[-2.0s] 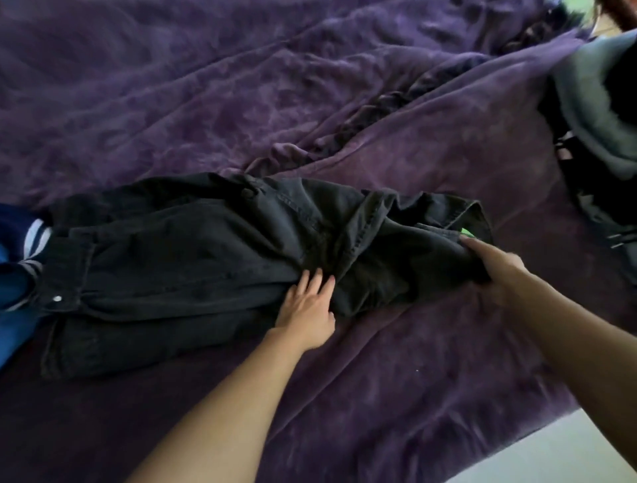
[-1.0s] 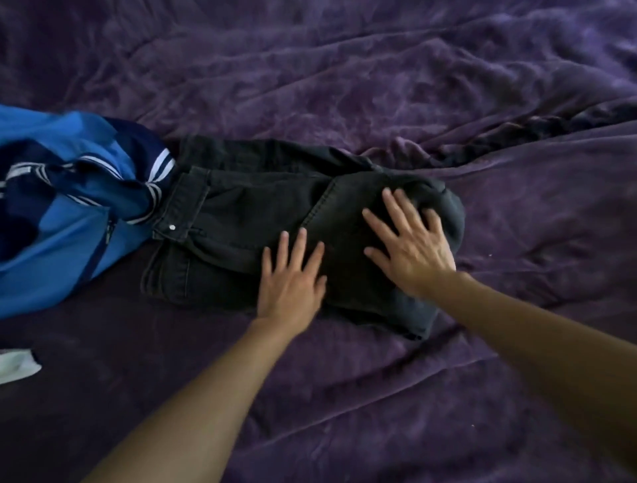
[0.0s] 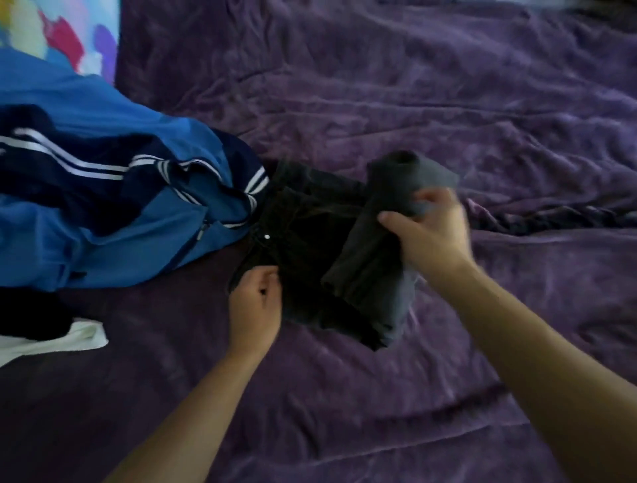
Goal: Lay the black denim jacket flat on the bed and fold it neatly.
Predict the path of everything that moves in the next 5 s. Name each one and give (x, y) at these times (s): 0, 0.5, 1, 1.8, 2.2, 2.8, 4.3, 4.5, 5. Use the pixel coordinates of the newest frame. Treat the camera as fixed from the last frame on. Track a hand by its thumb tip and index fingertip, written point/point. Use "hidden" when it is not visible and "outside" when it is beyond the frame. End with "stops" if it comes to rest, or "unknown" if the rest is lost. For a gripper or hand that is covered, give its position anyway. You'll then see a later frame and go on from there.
black denim jacket: (348, 249) (290, 244) (302, 230) (314, 244) (338, 283) outside outside outside outside
left hand: (272, 274)/(278, 266) (287, 253)/(277, 222) (267, 248)/(262, 225) (315, 184)/(297, 167) (336, 264)/(309, 166) outside outside outside outside
right hand: (379, 211)/(411, 197) (324, 201)/(312, 187) (323, 221)/(332, 196) (342, 226)/(389, 212) (362, 287)/(408, 246) outside outside outside outside

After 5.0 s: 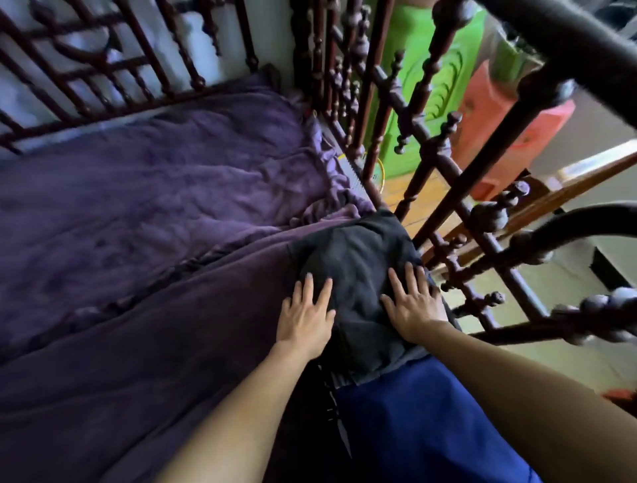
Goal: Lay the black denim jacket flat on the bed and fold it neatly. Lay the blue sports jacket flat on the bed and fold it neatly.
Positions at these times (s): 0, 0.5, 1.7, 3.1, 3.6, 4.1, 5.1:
black denim jacket: (363, 294) (374, 281) stops
left hand: (333, 309)/(327, 277) outside unknown
right hand: (382, 294)/(392, 268) (242, 375)/(240, 344) outside outside outside unknown

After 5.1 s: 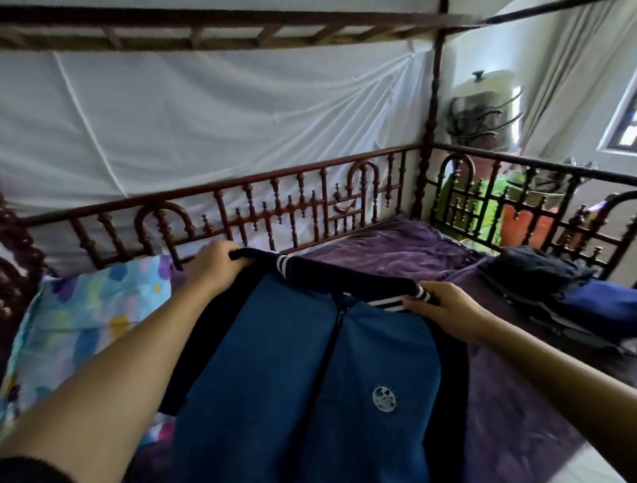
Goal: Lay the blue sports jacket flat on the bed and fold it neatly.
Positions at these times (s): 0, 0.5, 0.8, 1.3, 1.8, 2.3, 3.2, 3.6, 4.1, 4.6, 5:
blue sports jacket: (318, 378) (455, 341) (496, 331) (486, 343) (450, 362) (437, 351) (440, 356) (452, 363) (467, 369) (469, 372) (459, 376)
left hand: (256, 255)/(240, 268) (414, 249)/(413, 251) (466, 270)/(467, 272) (425, 314)/(422, 314) (348, 360)/(340, 365) (332, 337)/(331, 340) (374, 388)/(368, 398) outside outside (415, 452)/(400, 440) outside/(440, 462)
right hand: (402, 301)/(415, 309) (530, 312)/(547, 322) (556, 324)/(567, 335) (551, 348)/(549, 346) (416, 311)/(418, 309) (416, 288)/(418, 286) (432, 353)/(424, 344) (501, 407)/(491, 400) (562, 438)/(567, 443) (514, 388)/(503, 376) (548, 446)/(526, 423)

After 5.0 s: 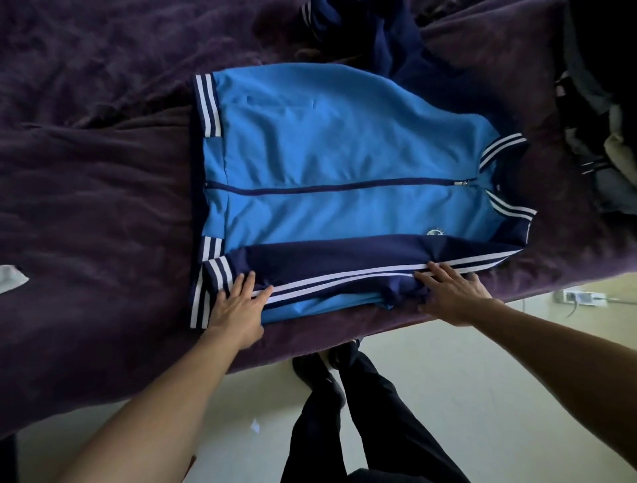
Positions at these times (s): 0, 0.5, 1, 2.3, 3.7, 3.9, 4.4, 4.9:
blue sports jacket: (348, 194) (350, 194) (339, 131) (354, 129) (309, 132) (305, 126) (314, 136) (239, 114)
left hand: (259, 324)/(269, 279) (246, 296)/(258, 285) (226, 101)/(224, 110) (295, 72)/(275, 65) (270, 157)/(278, 150) (311, 155)/(323, 140) (300, 133)/(303, 121) (123, 145)/(129, 135)
right hand: (418, 304)/(418, 269) (409, 287)/(403, 284) (406, 113)/(411, 117) (378, 165)/(367, 147) (323, 164)/(332, 145) (371, 141)/(367, 137) (393, 137)/(401, 133) (205, 97)/(212, 72)

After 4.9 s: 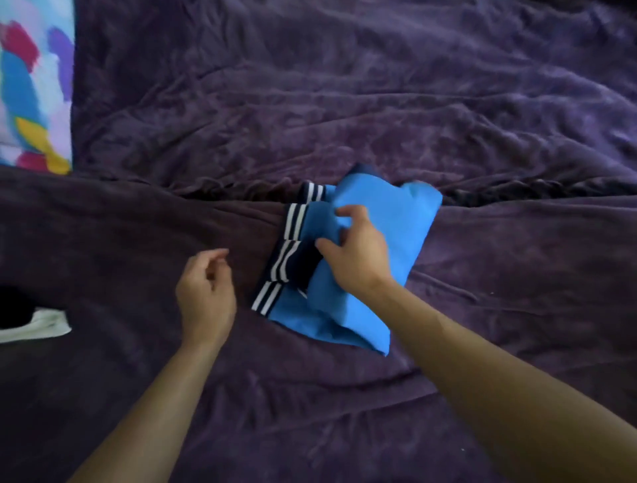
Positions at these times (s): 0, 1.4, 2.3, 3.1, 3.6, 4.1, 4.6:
blue sports jacket: (348, 264) (337, 269) hidden outside outside outside hidden
left hand: (219, 260)/(228, 249) (342, 226)/(308, 177) outside outside outside outside unknown
right hand: (320, 238)/(335, 213) (369, 245)/(407, 212) outside outside outside outside unknown

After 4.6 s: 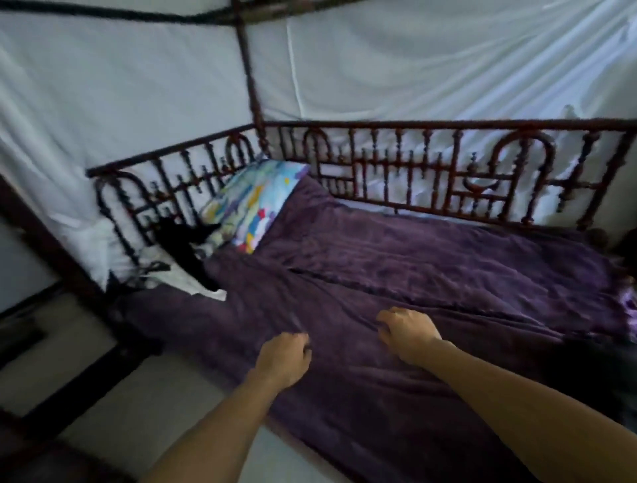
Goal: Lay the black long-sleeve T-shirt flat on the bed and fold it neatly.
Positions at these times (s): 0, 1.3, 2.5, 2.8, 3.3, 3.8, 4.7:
black long-sleeve T-shirt: (182, 249) (182, 249) (187, 260) (200, 274) (169, 231) (149, 190) (191, 185)
left hand: (310, 346)/(307, 346) (136, 263)/(137, 266) (163, 243)/(166, 240) (181, 267)/(184, 267) (150, 203)/(146, 210) (102, 145)/(106, 155) (140, 186)/(149, 175)
right hand: (379, 323)/(379, 317) (187, 249)/(191, 251) (185, 278)/(186, 265) (204, 271)/(217, 268) (205, 228)/(206, 230) (186, 175)/(182, 173) (183, 128)/(181, 134)

